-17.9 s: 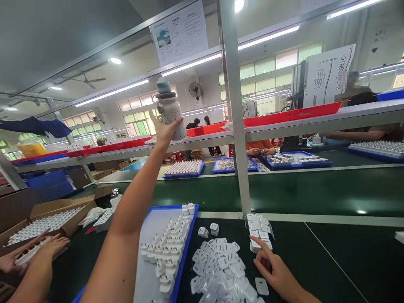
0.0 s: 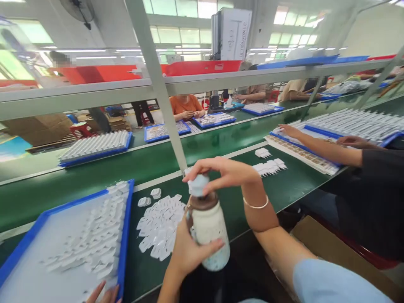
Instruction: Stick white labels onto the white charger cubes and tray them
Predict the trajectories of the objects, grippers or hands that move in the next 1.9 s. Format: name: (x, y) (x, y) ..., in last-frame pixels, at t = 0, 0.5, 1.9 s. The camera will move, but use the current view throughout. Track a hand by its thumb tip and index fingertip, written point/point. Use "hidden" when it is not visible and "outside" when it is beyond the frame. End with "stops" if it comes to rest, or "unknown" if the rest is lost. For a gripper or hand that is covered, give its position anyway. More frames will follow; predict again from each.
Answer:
speckled white water bottle with blue cap: (209, 226) (216, 203) (209, 196)
left hand: (219, 240)/(206, 213) (227, 210)/(214, 191) (212, 200)/(214, 186)
right hand: (202, 199)/(188, 184) (214, 174)/(211, 165) (228, 179)/(229, 187)

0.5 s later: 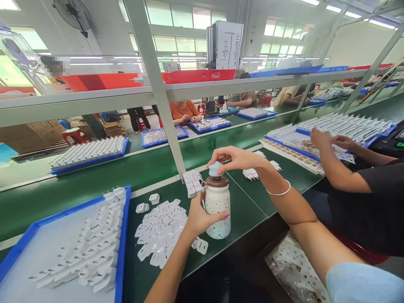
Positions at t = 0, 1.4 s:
speckled white water bottle with blue cap: (218, 205) (210, 198)
left hand: (228, 211)/(216, 192) (214, 202)/(215, 188)
right hand: (216, 175)/(212, 167) (229, 181)/(230, 189)

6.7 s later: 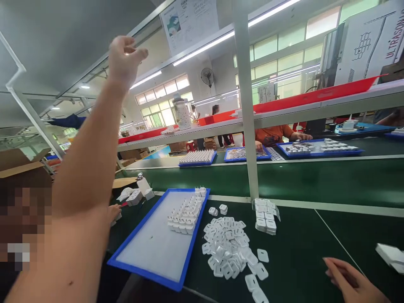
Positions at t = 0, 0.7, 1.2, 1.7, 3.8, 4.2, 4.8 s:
pair of white charger cubes: (388, 254) (388, 254) (388, 254) (388, 254) (402, 239) outside (238, 292)
left hand: (147, 54)/(137, 47) outside outside outside unknown

